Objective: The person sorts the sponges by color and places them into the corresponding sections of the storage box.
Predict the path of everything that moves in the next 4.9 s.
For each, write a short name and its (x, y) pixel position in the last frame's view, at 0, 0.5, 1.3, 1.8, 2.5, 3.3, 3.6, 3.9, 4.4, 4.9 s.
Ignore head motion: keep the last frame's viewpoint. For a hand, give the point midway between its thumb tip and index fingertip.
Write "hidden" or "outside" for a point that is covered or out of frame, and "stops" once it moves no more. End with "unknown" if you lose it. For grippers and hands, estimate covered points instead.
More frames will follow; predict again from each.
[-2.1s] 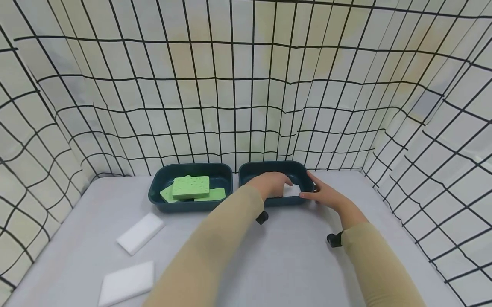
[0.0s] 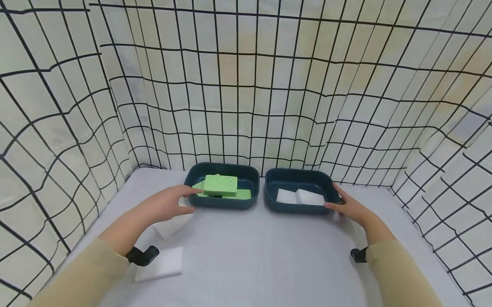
white rectangular sponge: (174, 223) (174, 223) (177, 221) (176, 221) (179, 208) (254, 188) (273, 186) (279, 187) (286, 191) (286, 194)
left hand: (190, 201) (175, 210) (168, 222) (165, 222) (170, 210) (241, 190) (259, 187) (267, 189) (275, 191) (279, 189)

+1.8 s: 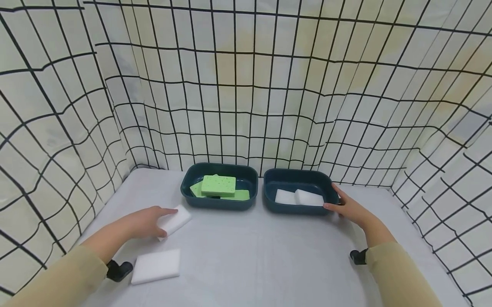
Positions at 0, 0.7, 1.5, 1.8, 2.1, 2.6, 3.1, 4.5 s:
white rectangular sponge: (173, 222) (177, 209) (252, 188) (271, 187) (278, 188) (284, 191) (285, 194) (284, 195)
left hand: (163, 223) (167, 212) (239, 191) (258, 188) (266, 189) (274, 191) (277, 190) (205, 217)

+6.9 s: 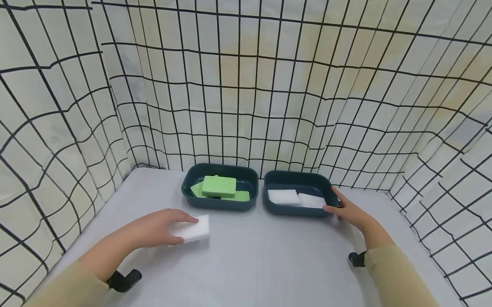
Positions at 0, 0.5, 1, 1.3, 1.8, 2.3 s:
white rectangular sponge: (190, 229) (243, 205) (278, 186) (286, 183) (297, 183) (293, 182)
left hand: (183, 231) (233, 206) (267, 188) (274, 184) (285, 183) (285, 179)

